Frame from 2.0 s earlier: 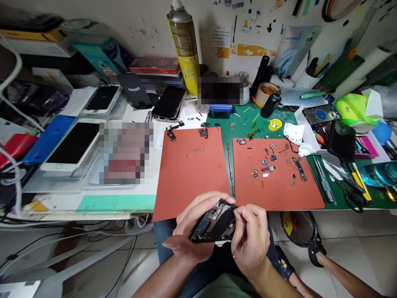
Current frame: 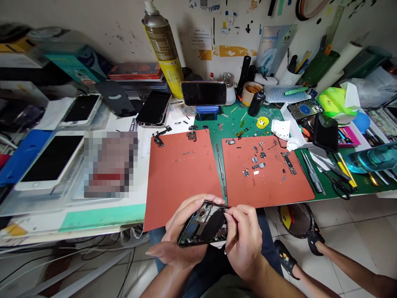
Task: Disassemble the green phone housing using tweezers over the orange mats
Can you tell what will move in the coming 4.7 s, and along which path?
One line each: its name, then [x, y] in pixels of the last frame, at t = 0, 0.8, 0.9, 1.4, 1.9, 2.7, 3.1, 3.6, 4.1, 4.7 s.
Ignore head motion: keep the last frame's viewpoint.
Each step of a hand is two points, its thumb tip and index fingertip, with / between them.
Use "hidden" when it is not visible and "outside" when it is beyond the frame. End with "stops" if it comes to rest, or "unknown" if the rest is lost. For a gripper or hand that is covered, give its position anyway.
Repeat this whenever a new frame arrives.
green phone housing: [204, 224] [204, 221] [204, 221] [207, 219] [207, 218] [209, 216] [209, 216] [209, 218] stops
silver tweezers: hidden hidden hidden hidden [263, 243] [263, 210] [264, 216] [262, 216] [261, 217] [259, 218]
right hand: [231, 215]/[226, 211] [231, 215]/[224, 212] [232, 214]/[225, 211] [243, 220]/[236, 215] [235, 227]/[225, 234] [253, 211]/[251, 207] [248, 217]/[249, 209] [247, 217]/[247, 210] [246, 218]/[246, 211] [245, 220]/[246, 214]

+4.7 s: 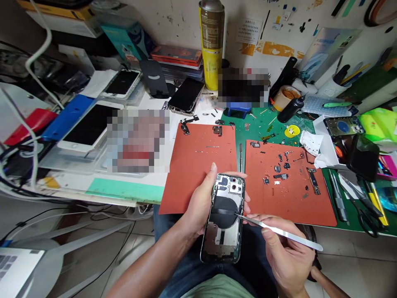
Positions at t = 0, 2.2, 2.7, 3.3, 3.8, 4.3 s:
green phone housing: [223, 218] hidden hidden [215, 204] [215, 209] [205, 209]
right hand: [261, 229]/[266, 224] [375, 210]/[359, 217] outside [353, 218]/[345, 225] [281, 198]/[272, 198] [241, 168]/[239, 171]

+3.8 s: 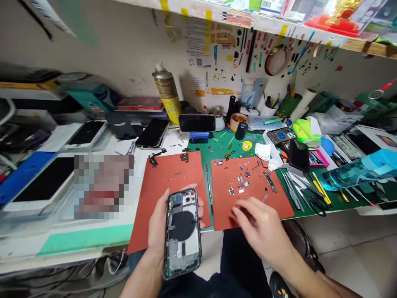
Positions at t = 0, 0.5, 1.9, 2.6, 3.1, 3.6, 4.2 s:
green phone housing: [182, 232] [174, 235] [170, 228] [171, 226] [172, 231] [177, 229] [175, 229]
thin double-ended metal pry tool: [209, 185] [205, 177] hidden hidden [249, 115] [243, 233] [226, 225]
left hand: [176, 192]/[195, 189] [157, 195]/[182, 187] [160, 191]/[181, 184] [161, 192]/[181, 184] [157, 191]/[182, 183] [159, 193]/[184, 186] [158, 192]/[184, 187]
right hand: [240, 205]/[236, 207] [209, 187]/[209, 190] [230, 111]/[233, 111] unknown

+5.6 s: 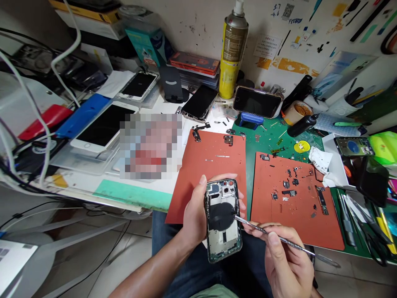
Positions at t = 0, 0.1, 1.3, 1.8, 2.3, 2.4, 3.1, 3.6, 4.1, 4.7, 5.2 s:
green phone housing: [223, 219] [223, 219] [215, 219] [213, 220] [215, 220] [214, 220] [213, 218] [220, 217] stops
thin double-ended metal pry tool: [285, 241] [284, 240] [276, 272] [277, 274] [278, 277] [278, 278] [281, 279] [275, 242] [270, 239] [266, 240] [263, 243]
left hand: [209, 173]/[234, 177] [209, 172]/[234, 176] [203, 176]/[221, 175] [203, 177]/[220, 177] [204, 176]/[221, 178] [202, 176]/[220, 177] [203, 176]/[222, 174] [210, 173]/[231, 174] [212, 173]/[232, 175] [212, 174]/[231, 175] [206, 174]/[228, 174]
right hand: [273, 234]/[267, 230] [273, 233]/[265, 230] [259, 256]/[250, 255] unknown

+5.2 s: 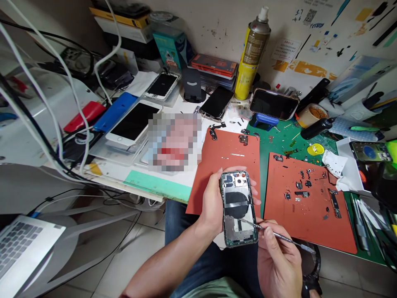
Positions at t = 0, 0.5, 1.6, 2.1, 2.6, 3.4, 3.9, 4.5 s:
green phone housing: [238, 209] [238, 207] [229, 211] [223, 209] [229, 208] [234, 202] stops
thin double-ended metal pry tool: [279, 236] [277, 238] [274, 275] hidden hidden [277, 234] stops
left hand: [224, 170]/[246, 171] [219, 170]/[240, 168] [205, 178]/[218, 171] [204, 177]/[214, 167] [207, 175]/[218, 167] [200, 180]/[219, 173] stops
right hand: [268, 228]/[264, 226] [268, 231]/[263, 229] [262, 256]/[255, 250] unknown

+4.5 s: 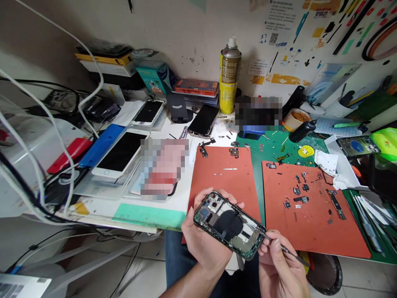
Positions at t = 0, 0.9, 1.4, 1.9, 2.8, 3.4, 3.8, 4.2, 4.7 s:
green phone housing: [230, 225] [231, 226] [232, 228] [233, 230] [235, 230] [235, 230] [235, 231] [236, 233] [236, 236]
thin double-ended metal pry tool: [285, 249] [283, 245] [286, 241] [291, 239] [291, 239] [288, 229] [285, 231] [287, 232] [291, 240]
left hand: [194, 203]/[211, 195] [194, 203]/[212, 194] [196, 203]/[215, 195] [197, 201]/[217, 195] [199, 202]/[219, 195] [201, 201]/[224, 196] [203, 199]/[225, 196] [206, 198]/[227, 196] [211, 199]/[233, 200]
right hand: [271, 243]/[267, 235] [270, 240]/[266, 231] [271, 238]/[271, 230] [279, 236]/[281, 235] [279, 237]/[281, 235] [279, 228]/[279, 228] [275, 229]/[276, 228] [279, 230]/[278, 230] [282, 239]/[282, 238]

